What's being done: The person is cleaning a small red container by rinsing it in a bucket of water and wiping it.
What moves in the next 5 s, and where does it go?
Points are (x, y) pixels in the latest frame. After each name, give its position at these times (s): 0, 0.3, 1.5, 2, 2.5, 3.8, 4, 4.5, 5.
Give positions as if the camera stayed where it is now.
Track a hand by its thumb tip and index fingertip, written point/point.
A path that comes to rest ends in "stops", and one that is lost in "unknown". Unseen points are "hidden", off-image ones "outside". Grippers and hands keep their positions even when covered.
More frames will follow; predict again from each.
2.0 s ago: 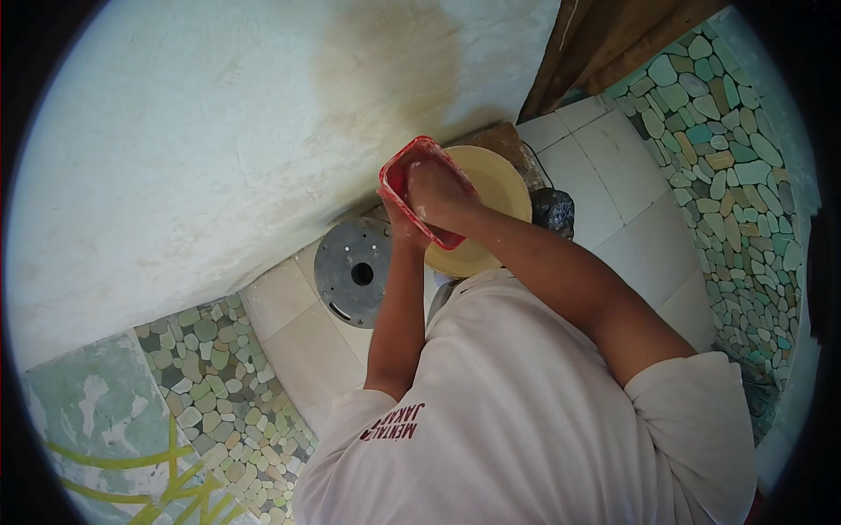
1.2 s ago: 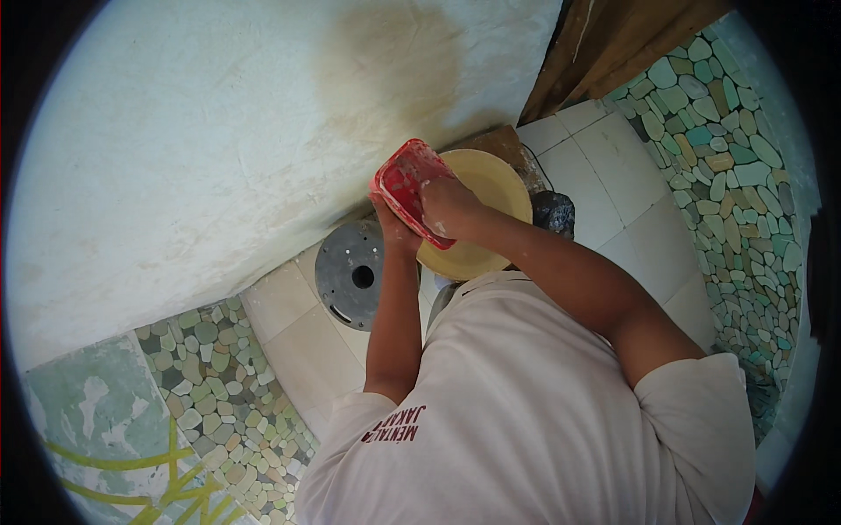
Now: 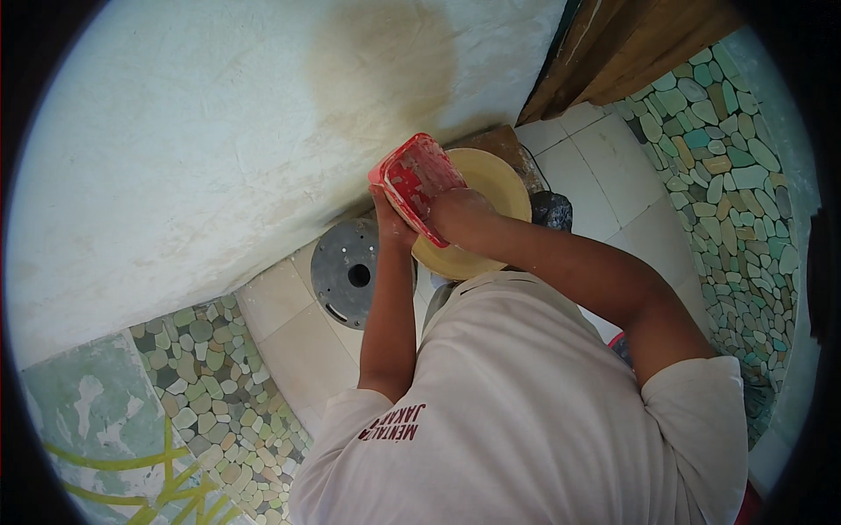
small red plastic container: (417, 185) (415, 185) (410, 184) (418, 183) (416, 174) (399, 169) (403, 177) stops
right hand: (443, 224)/(447, 223) (452, 212)/(454, 212) (434, 221)/(437, 220) (435, 227)/(433, 225) (424, 208)/(428, 198) (413, 217)/(416, 217) (422, 226)/(424, 225) (416, 218)/(418, 216) (416, 202)/(417, 202)

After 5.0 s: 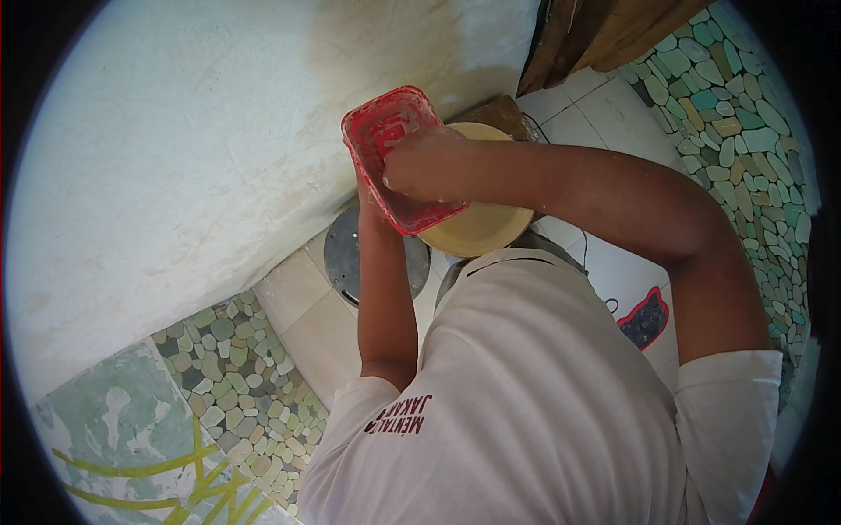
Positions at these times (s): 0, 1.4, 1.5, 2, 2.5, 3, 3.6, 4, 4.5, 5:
small red plastic container: (402, 157) (388, 168) (392, 168) (413, 159) (415, 157) (416, 152) (419, 149) (415, 154) (404, 147) (411, 152)
left hand: (350, 142)/(400, 119) (323, 162)/(366, 125) (321, 173)/(361, 131) (338, 174)/(382, 128) (347, 170)/(388, 126) (347, 160)/(390, 121) (348, 156)/(395, 114) (345, 161)/(394, 117) (335, 163)/(378, 116) (344, 155)/(393, 117)
right hand: (409, 184)/(411, 183) (428, 175)/(419, 170) (441, 167)/(428, 159) (471, 181)/(461, 170) (435, 182)/(440, 181) (424, 178)/(429, 171) (440, 187)/(446, 182) (424, 168)/(428, 165) (426, 185)/(430, 180) (444, 194)/(449, 188)

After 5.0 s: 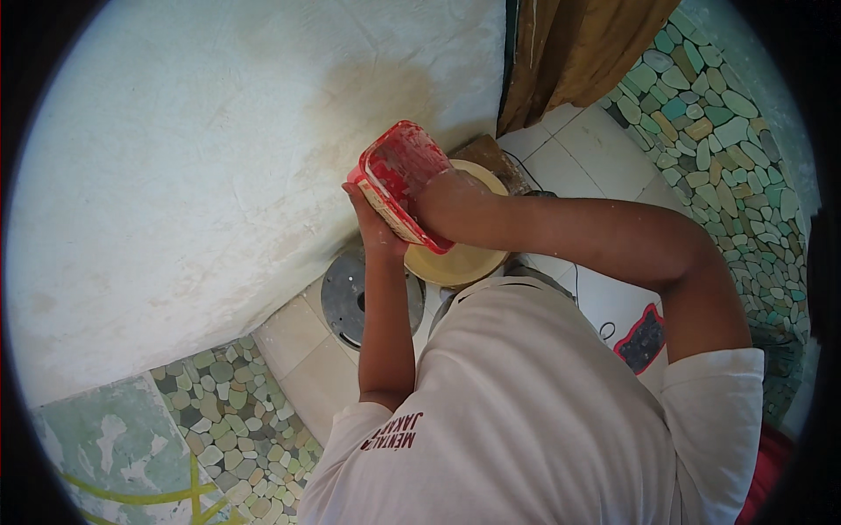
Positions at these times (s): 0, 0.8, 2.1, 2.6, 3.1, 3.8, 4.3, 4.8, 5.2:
small red plastic container: (401, 182) (411, 188) (401, 178) (391, 184) (383, 181) (377, 176) (371, 172) hidden hidden
left hand: (342, 185)/(384, 153) (346, 180)/(390, 149) (345, 183)/(384, 147) (335, 204)/(369, 156) (327, 207)/(353, 154) unknown
right hand: (431, 218)/(435, 213) (429, 194)/(429, 186) (422, 221)/(423, 216) (414, 221)/(414, 216) (411, 214)/(409, 212) (411, 214)/(414, 212) (386, 178)/(373, 162) (395, 199)/(363, 166) (419, 157)/(412, 131)

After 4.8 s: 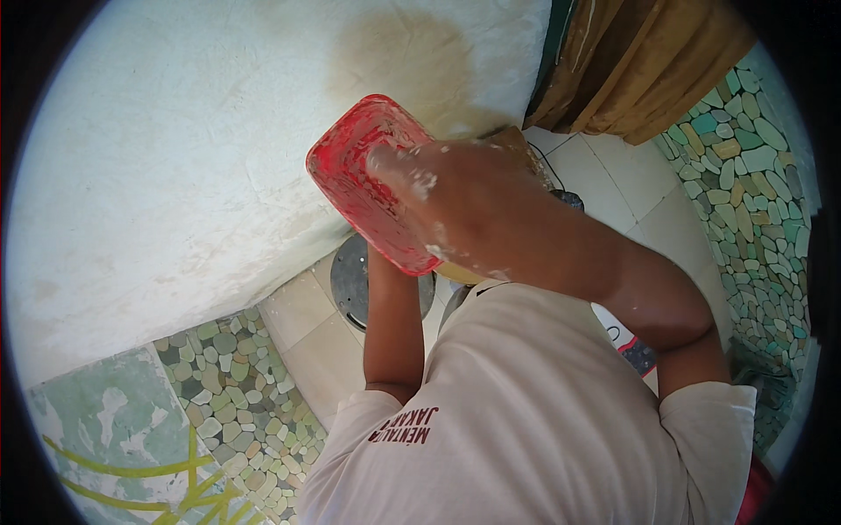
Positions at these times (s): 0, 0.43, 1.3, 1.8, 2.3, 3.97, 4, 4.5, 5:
right hand: (421, 213)/(389, 175) (452, 171)/(447, 142) (397, 186)/(395, 177) (394, 177)/(393, 177) (385, 182)/(380, 170) (419, 240)/(416, 238) (421, 242)/(418, 240) (431, 248)/(430, 243) (420, 248)/(422, 243)

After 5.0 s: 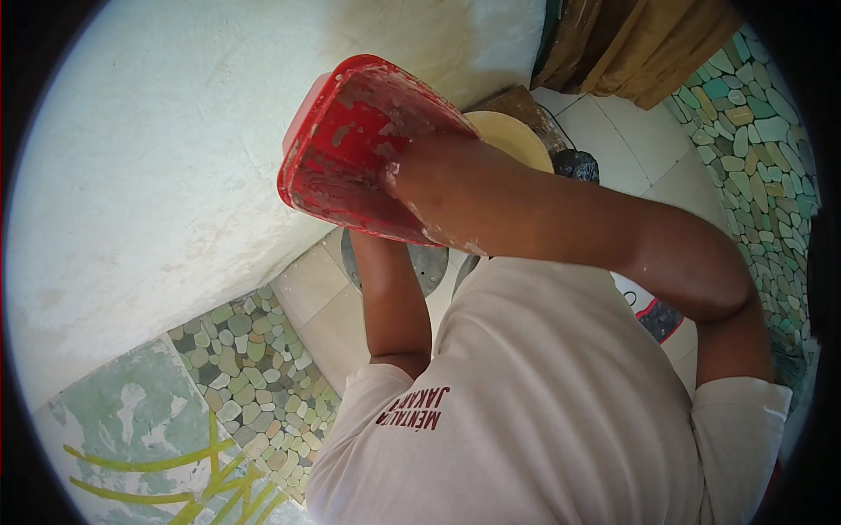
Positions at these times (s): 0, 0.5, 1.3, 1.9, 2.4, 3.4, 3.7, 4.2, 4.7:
small red plastic container: hidden hidden hidden (430, 153) (487, 169) (489, 191) (491, 193) (481, 209) (471, 188)
small thin metal scraper: hidden hidden hidden (498, 137) (627, 127) (657, 149) (656, 156) (657, 161) (631, 139)
right hand: (429, 207)/(431, 203) (426, 218)/(424, 210) (417, 223)/(410, 210) (522, 148)/(516, 144) (641, 129)/(635, 131) (660, 148)/(659, 152) (660, 155)/(659, 159) (659, 161)/(656, 162) (642, 143)/(637, 144)

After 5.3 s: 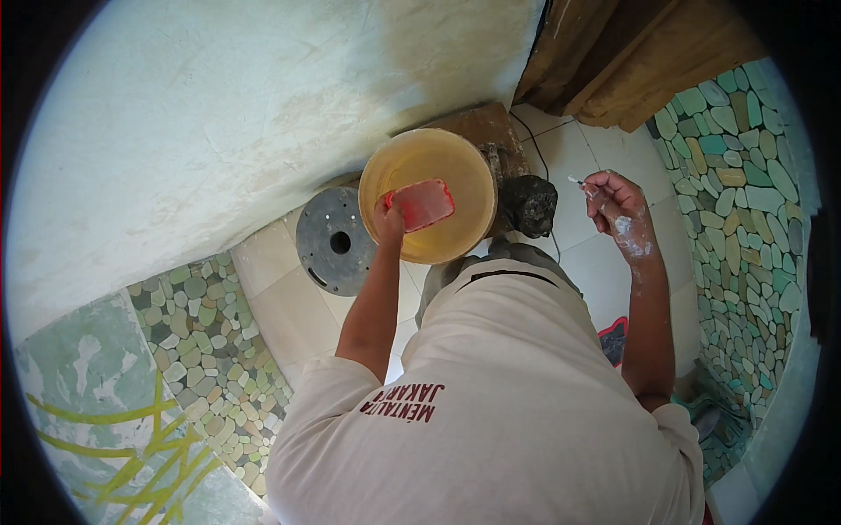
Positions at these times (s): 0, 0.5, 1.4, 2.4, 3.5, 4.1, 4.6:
small thin metal scraper: (580, 182) (579, 181) (569, 169) (437, 186) hidden (450, 187) (509, 177)
left hand: (393, 197)/(398, 194) (410, 205)/(404, 189) (404, 207)/(390, 187) (406, 212)/(390, 198) (415, 216)/(401, 191) (412, 213)/(392, 197) (434, 208)/(410, 192)
right hand: (590, 188)/(585, 190) (590, 186)/(586, 189) (579, 173)/(574, 177) (443, 200)/(441, 193) (435, 211)/(429, 206) (456, 189)/(456, 185) (517, 181)/(518, 181)

